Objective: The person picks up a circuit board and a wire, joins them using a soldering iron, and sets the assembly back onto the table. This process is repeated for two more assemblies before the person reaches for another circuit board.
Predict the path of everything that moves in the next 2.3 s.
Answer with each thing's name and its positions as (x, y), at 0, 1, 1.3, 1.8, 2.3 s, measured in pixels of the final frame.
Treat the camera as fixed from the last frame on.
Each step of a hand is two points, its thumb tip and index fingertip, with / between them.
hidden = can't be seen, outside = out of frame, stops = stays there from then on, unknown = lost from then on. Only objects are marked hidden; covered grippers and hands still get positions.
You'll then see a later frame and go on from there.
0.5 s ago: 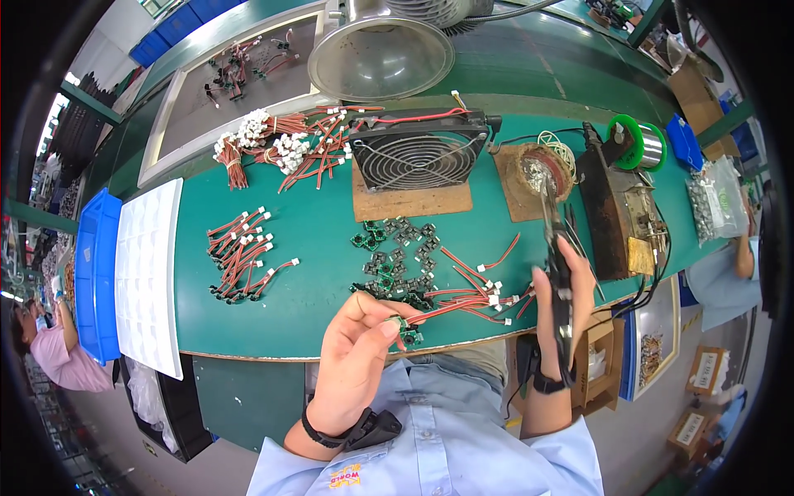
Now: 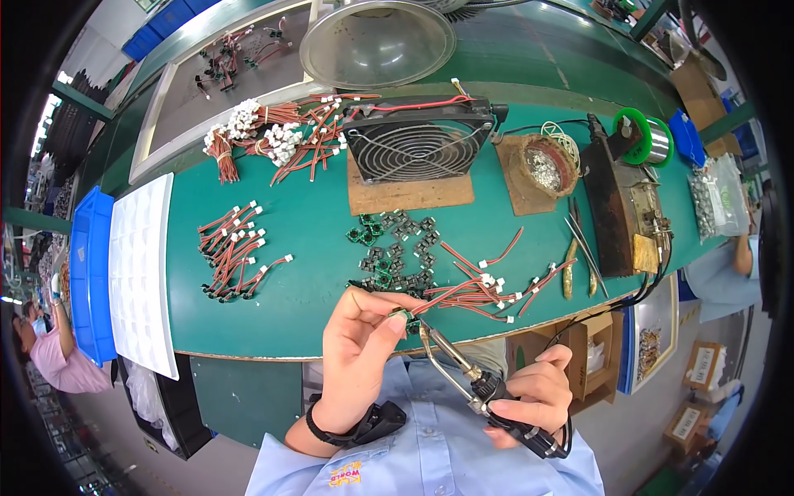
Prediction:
black soldering iron: (489, 389) (579, 250) (569, 245) (549, 235) (653, 341)
left hand: (399, 318)/(392, 314) (410, 323)/(406, 319) (387, 317)/(380, 313) (397, 331)/(387, 319) (603, 385)/(597, 367)
right hand: (479, 424)/(485, 407) (569, 266)/(590, 240) (533, 283)/(551, 266) (526, 272)/(538, 257) (642, 381)/(646, 374)

